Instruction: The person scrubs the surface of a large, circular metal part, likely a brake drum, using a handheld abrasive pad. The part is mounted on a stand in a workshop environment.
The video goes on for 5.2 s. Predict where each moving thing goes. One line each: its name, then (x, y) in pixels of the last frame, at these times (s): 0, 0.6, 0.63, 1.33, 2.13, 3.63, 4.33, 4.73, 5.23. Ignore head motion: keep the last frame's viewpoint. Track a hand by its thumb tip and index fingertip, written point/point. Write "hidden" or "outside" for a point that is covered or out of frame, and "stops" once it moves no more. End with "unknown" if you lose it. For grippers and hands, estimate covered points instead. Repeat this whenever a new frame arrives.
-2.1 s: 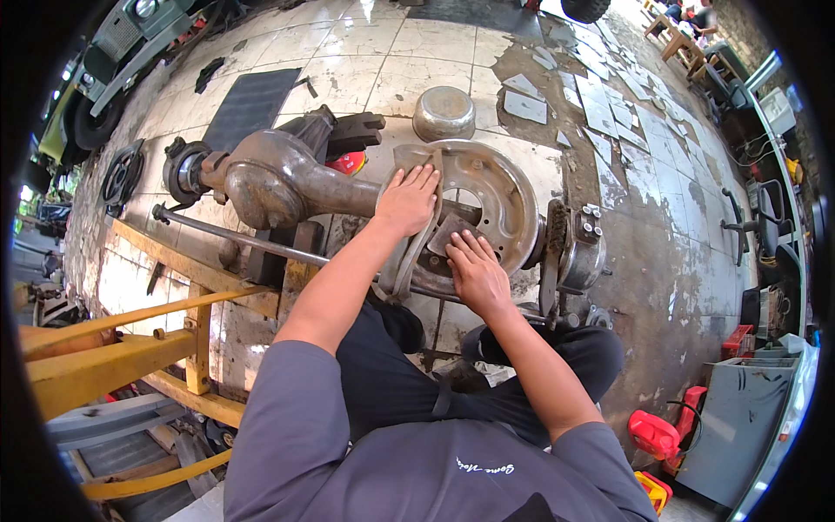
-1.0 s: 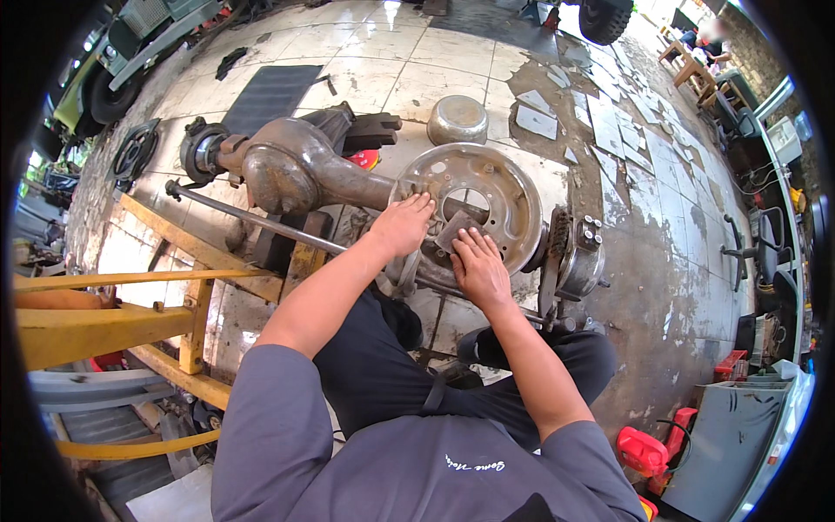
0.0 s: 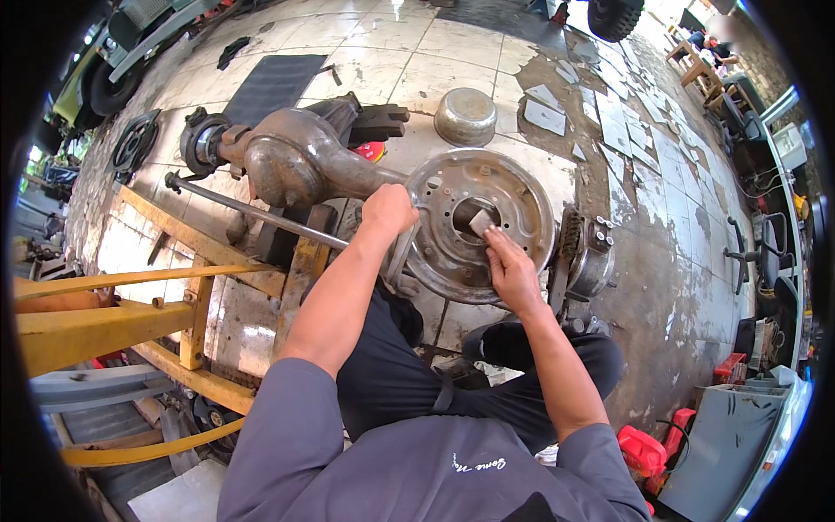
small piece of sandpaper: (483, 223) (451, 176) (450, 176) (452, 173) (453, 172) (448, 173) (438, 182) (441, 181) (445, 180)
right hand: (489, 250)/(487, 230) (433, 207)/(456, 177) (432, 206)/(455, 176) (432, 199)/(458, 171) (425, 190)/(456, 169) (425, 192)/(455, 169) (416, 199)/(445, 172) (428, 193)/(462, 169) (422, 197)/(450, 172)

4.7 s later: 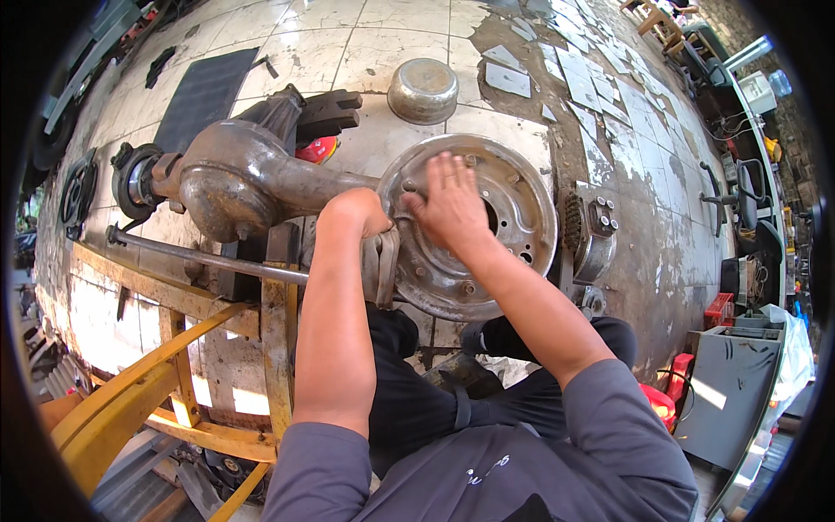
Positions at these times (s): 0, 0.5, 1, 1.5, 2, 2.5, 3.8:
small piece of sandpaper: (417, 174) (421, 172) (459, 155) (445, 183) (438, 162) (441, 165) (435, 169)
right hand: (405, 192)/(439, 156) (397, 197)/(424, 161) (463, 185)/(464, 162) (445, 195)/(449, 178) (443, 176)/(441, 158) (442, 188)/(435, 158) (437, 194)/(430, 161)

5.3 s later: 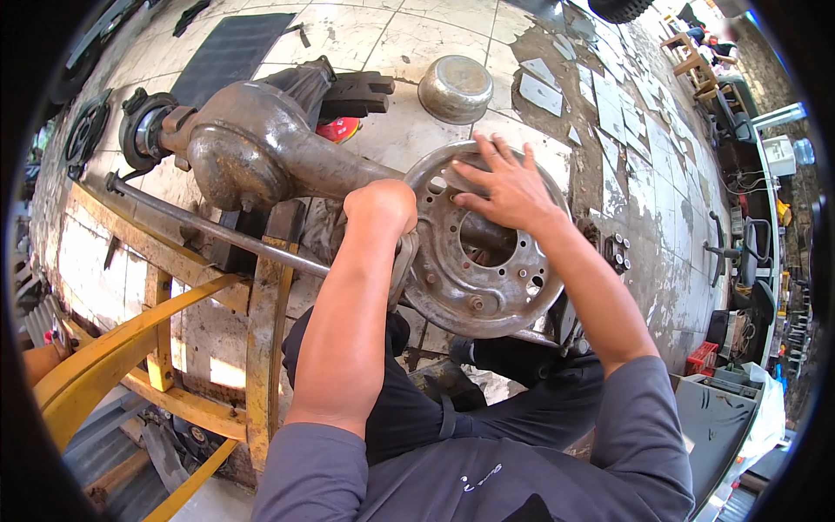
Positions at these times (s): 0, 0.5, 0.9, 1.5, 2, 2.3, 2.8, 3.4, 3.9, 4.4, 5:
small piece of sandpaper: (463, 172) (478, 174) (462, 173) (446, 182) (458, 182) (452, 170) (452, 173) (450, 174) (451, 173) (459, 173) (460, 170)
right hand: (457, 200)/(458, 166) (472, 202)/(474, 168) (458, 202)/(460, 167) (432, 202)/(447, 168) (449, 202)/(467, 167) (447, 193)/(456, 166) (437, 190)/(454, 167) (437, 188)/(453, 166) (441, 181)/(452, 166) (454, 177)/(464, 163) (463, 179)/(471, 165)

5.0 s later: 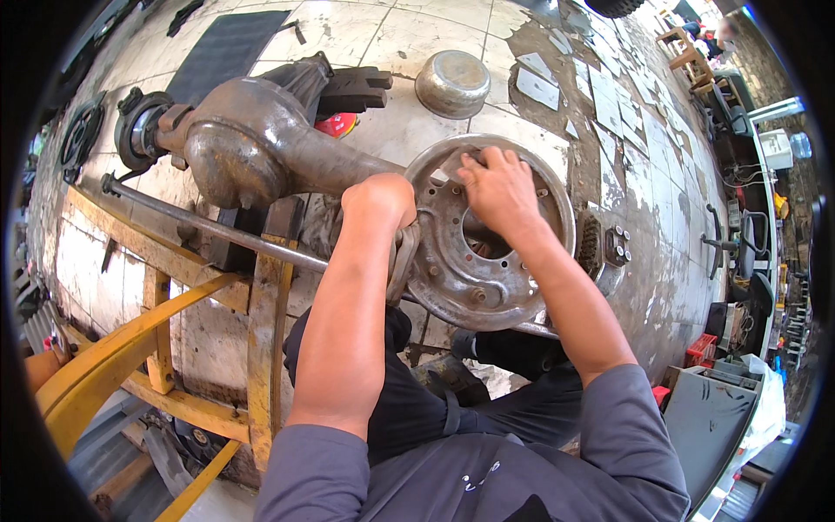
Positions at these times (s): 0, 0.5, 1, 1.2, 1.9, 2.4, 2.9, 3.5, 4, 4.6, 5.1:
right hand: (463, 172)/(471, 158) (461, 180)/(466, 164) (465, 178)/(467, 158) (455, 180)/(457, 162) (467, 194)/(457, 165) (473, 187)/(461, 162) (465, 189)/(453, 165) (461, 189)/(455, 165) (460, 182)/(471, 156) (456, 176)/(474, 152) (444, 179)/(467, 154)

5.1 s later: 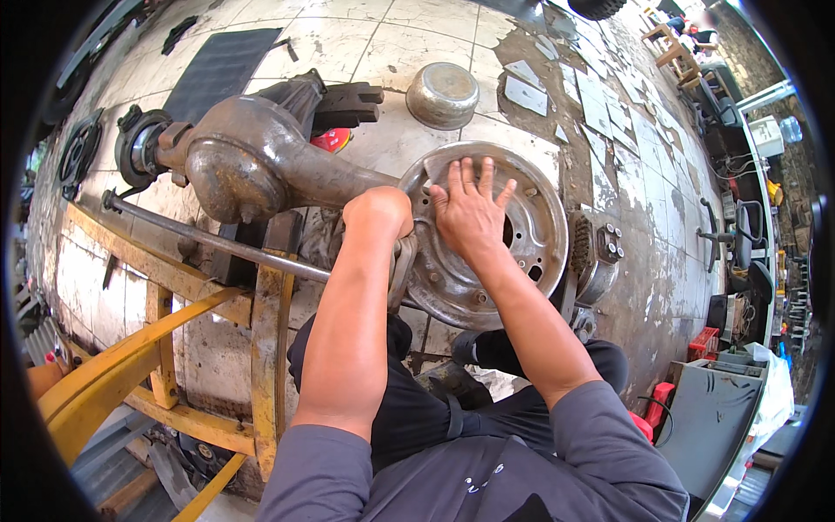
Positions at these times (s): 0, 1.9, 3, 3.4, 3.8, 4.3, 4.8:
small piece of sandpaper: (442, 168) (441, 183) (441, 174) (451, 169) (458, 182) (508, 171) (505, 168)
right hand: (437, 188)/(459, 163) (430, 203)/(459, 169) (434, 194)/(447, 164) (431, 201)/(444, 170) (456, 210)/(456, 185) (485, 193)/(503, 166) (482, 198)/(499, 169)

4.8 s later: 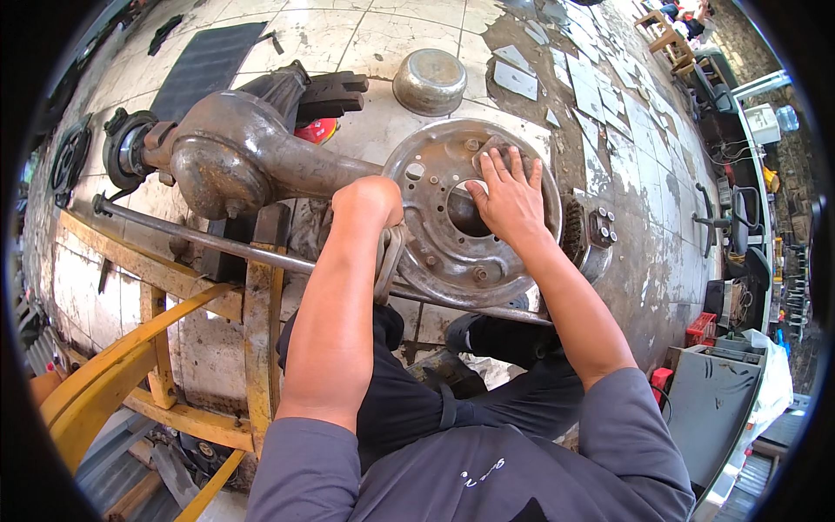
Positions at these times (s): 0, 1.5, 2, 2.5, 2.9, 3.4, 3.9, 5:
round metal brake backing plate: (472, 211) (474, 240) (477, 240) (478, 237) (478, 236) (478, 235) stops
small piece of sandpaper: (493, 151) (479, 206) (462, 171) (462, 164) (463, 165) (462, 168) (459, 162) hidden
grey-brown cloth rag: (389, 257) (368, 260) (388, 265) (388, 260) (392, 260) (393, 261) (384, 262) (389, 256)
left hand: (377, 216)/(379, 213) (399, 215)/(357, 215) (410, 235)/(377, 217) (399, 230)/(385, 218) (410, 231)/(381, 217) stops
right hand: (470, 182)/(488, 152) (485, 237)/(477, 213) (442, 200)/(462, 166) (439, 196)/(461, 162) (445, 200)/(464, 166) (441, 199)/(463, 166) (432, 195)/(456, 162) unknown

